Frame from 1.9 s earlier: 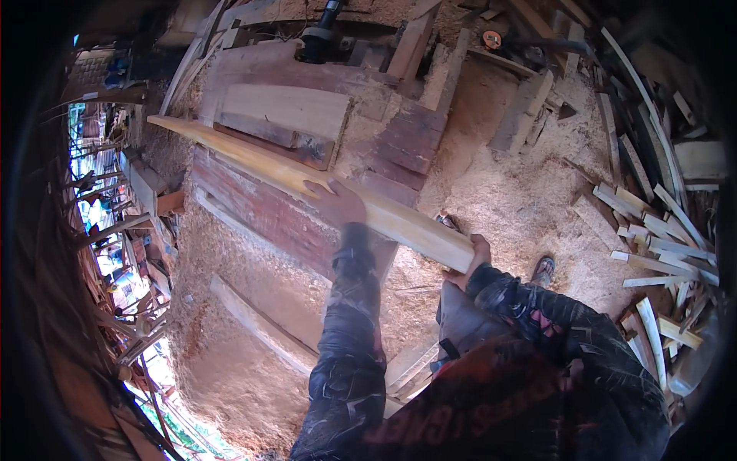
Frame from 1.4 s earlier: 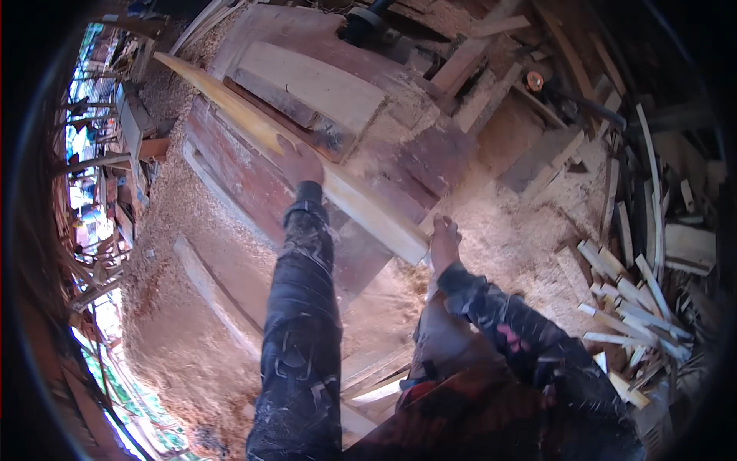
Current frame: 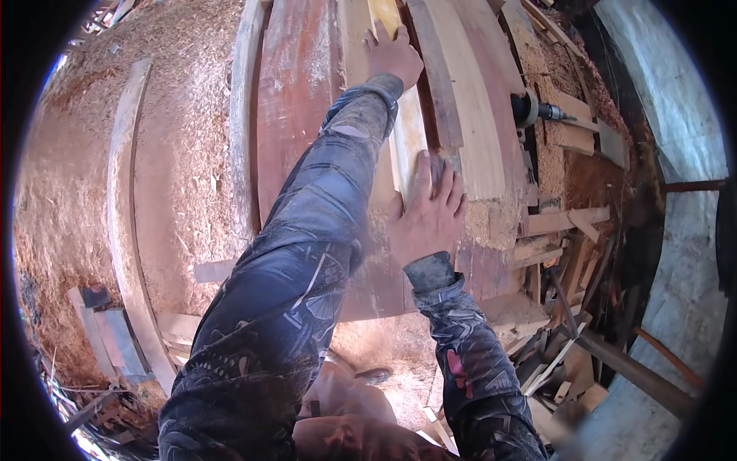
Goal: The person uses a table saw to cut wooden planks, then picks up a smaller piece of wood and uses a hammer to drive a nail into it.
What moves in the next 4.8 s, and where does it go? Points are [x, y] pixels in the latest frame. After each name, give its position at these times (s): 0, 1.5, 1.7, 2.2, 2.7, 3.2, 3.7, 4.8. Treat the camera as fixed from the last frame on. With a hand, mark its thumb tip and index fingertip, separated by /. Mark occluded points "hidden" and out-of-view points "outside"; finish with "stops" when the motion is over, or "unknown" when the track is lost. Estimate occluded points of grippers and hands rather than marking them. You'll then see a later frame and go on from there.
long yellowish wooden plank: [394, 58] outside outside outside outside outside outside [219, 342]
left hand: [410, 46]/[400, 24] [257, 163]/[238, 155] [257, 164]/[237, 157] [256, 165]/[238, 160] [255, 160]/[239, 162] [262, 156]/[246, 157] [264, 159]/[245, 158] [272, 449]/[254, 438]
right hand: [400, 198]/[429, 154] [396, 95]/[415, 58] [394, 89]/[412, 53] [389, 61]/[405, 29] outside outside outside [316, 448]/[309, 429]

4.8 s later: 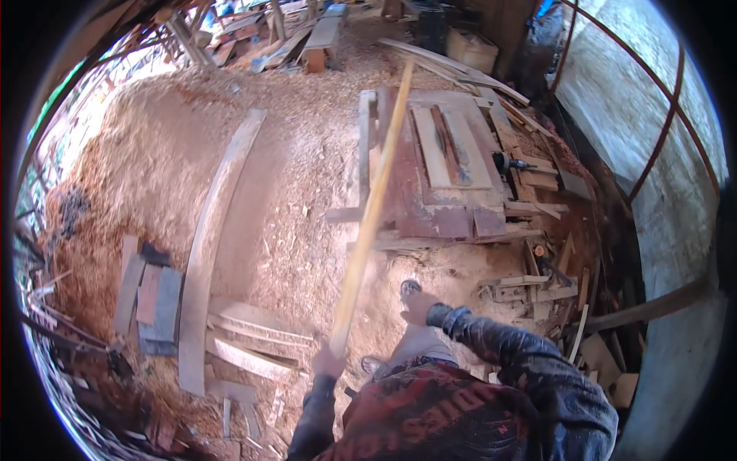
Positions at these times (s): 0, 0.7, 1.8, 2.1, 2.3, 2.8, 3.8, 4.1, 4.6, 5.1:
long yellowish wooden plank: [375, 202] [376, 313] [389, 270] [402, 333] [381, 374] [352, 359] [471, 345] [474, 349] [471, 343] [475, 320]
left hand: [342, 357]/[327, 344] outside [294, 341]/[297, 334] [257, 355]/[264, 345] [238, 357]/[246, 344] [284, 334]/[302, 317] [480, 337]/[480, 337] [497, 351]/[470, 334] [492, 330]/[463, 310] [491, 298]/[464, 277]
right hand: [403, 314]/[400, 295] [362, 406]/[354, 404] [382, 249]/[384, 244] [449, 250]/[448, 247] [493, 298]/[493, 295] [509, 425]/[511, 423] outside outside outside outside

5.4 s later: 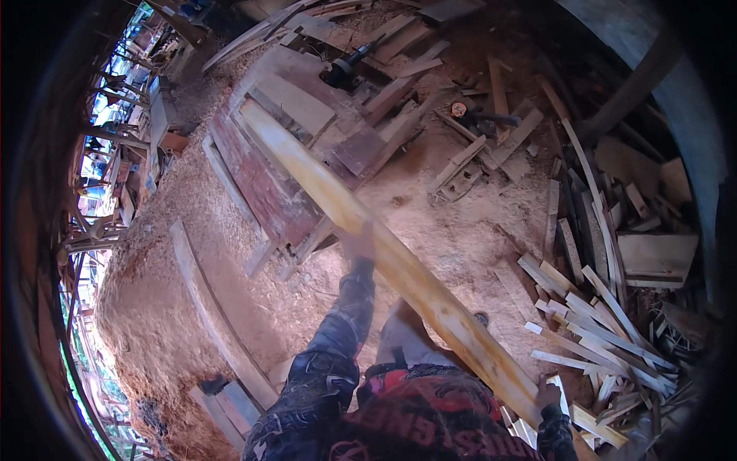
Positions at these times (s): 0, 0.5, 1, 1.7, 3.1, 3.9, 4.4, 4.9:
long yellowish wooden plank: [386, 254] [334, 207] [307, 181] [268, 141] [287, 170] [272, 145] [257, 130] [265, 131]
left hand: [367, 222]/[330, 225] [318, 174]/[290, 183] [289, 149]/[263, 159] [252, 109]/[233, 119] [294, 154]/[274, 154] [261, 122]/[246, 125] [236, 98]/[226, 99] [267, 134]/[251, 134]
right hand: [537, 386]/[542, 371] [501, 342]/[509, 350] [460, 299]/[466, 307] [363, 199]/[370, 224] [415, 270]/[434, 265] [376, 248]/[398, 258] [299, 164]/[316, 174] [296, 153]/[314, 167]

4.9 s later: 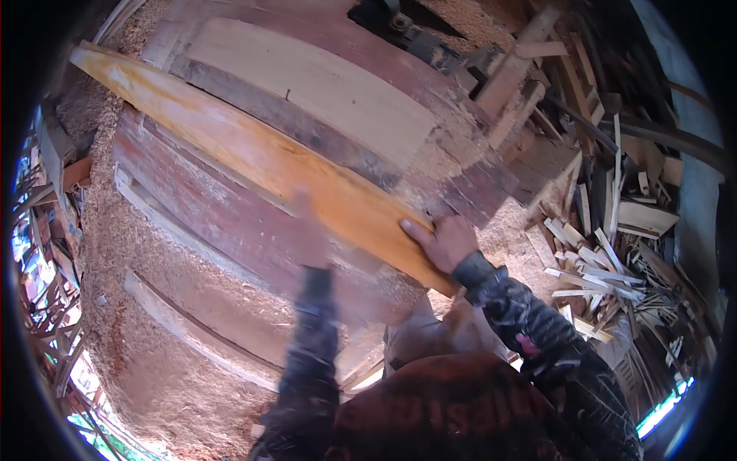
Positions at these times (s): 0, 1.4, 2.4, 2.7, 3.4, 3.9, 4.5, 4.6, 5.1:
long yellowish wooden plank: [271, 161] [135, 71] [123, 78] [122, 147] [299, 300] [315, 271] [335, 320] stops
thin wooden strip: hidden hidden [93, 94] [96, 171] [334, 300] [353, 246] [462, 303] [465, 308] [520, 357]
left hand: [292, 176]/[241, 179] [166, 171]/[148, 174] [217, 216]/[197, 216] [239, 240]/[216, 237] [454, 372]/[462, 360] [463, 362]/[459, 347] [454, 406]/[464, 410] [465, 399]/[481, 394] [505, 378]/[505, 370]
right hand: [405, 225]/[434, 236] [147, 124]/[145, 88] [113, 164]/[119, 131] [157, 275]/[157, 255] [472, 411]/[478, 388] [487, 366]/[491, 361] [566, 403]/[566, 401] [568, 412]/[569, 410] [574, 413]/[578, 412]

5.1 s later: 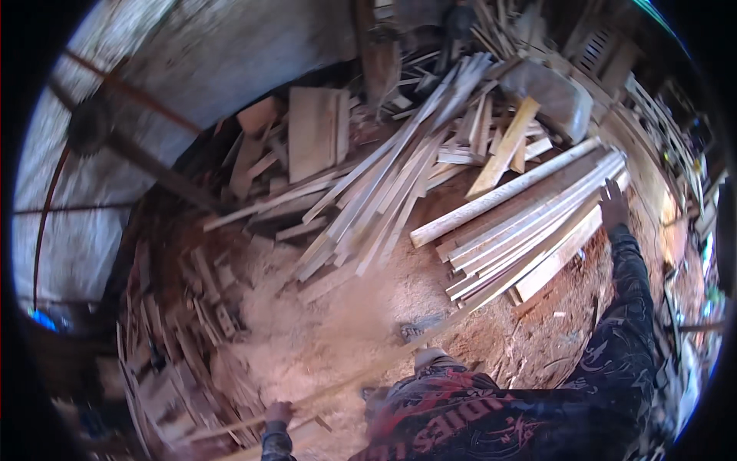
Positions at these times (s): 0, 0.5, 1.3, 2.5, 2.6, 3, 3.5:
long yellowish wooden plank: [259, 451] [259, 451] [259, 451] [231, 458] [231, 459] [260, 442] [329, 407]
thin wooden strip: [409, 348] [469, 229] [443, 124] stops
left hand: [298, 410]/[289, 407] [376, 324]/[359, 331] [333, 406]/[329, 404] outside outside [271, 442]/[267, 437] [406, 350]/[406, 346]
right hand: [599, 206]/[600, 194] [527, 378]/[528, 375] [474, 339]/[475, 338] [293, 446]/[262, 436] [293, 449]/[263, 434] [379, 401]/[349, 390] [413, 391]/[411, 390]

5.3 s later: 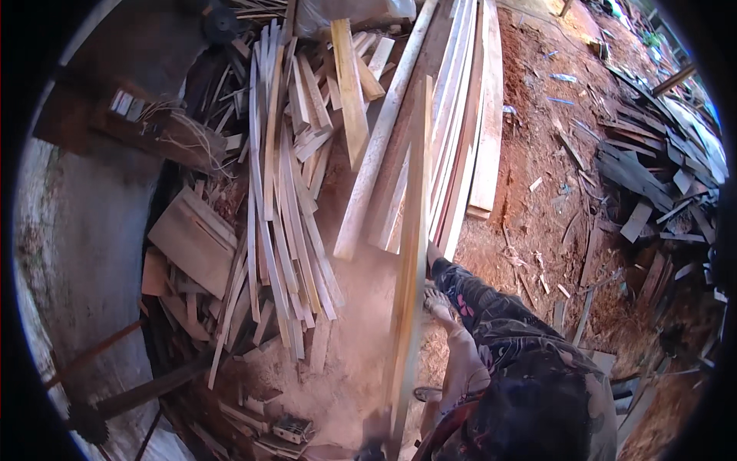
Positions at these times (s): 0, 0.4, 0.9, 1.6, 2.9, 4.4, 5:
long yellowish wooden plank: [409, 271] [395, 223] [395, 172] [406, 123] stops
claw hammer: hidden hidden hidden hidden hidden [234, 365] [247, 279]
left hand: [391, 420]/[386, 417] [384, 253]/[382, 252] [279, 434]/[279, 434] [343, 441]/[346, 439] [271, 439]/[273, 432] [255, 383]/[255, 383] [247, 340]/[252, 341]
right hand: [425, 278]/[418, 286] [381, 353]/[367, 368] [395, 173]/[401, 186] [409, 292]/[411, 292] [308, 378]/[312, 373] [288, 267]/[295, 267] [247, 289]/[250, 292]

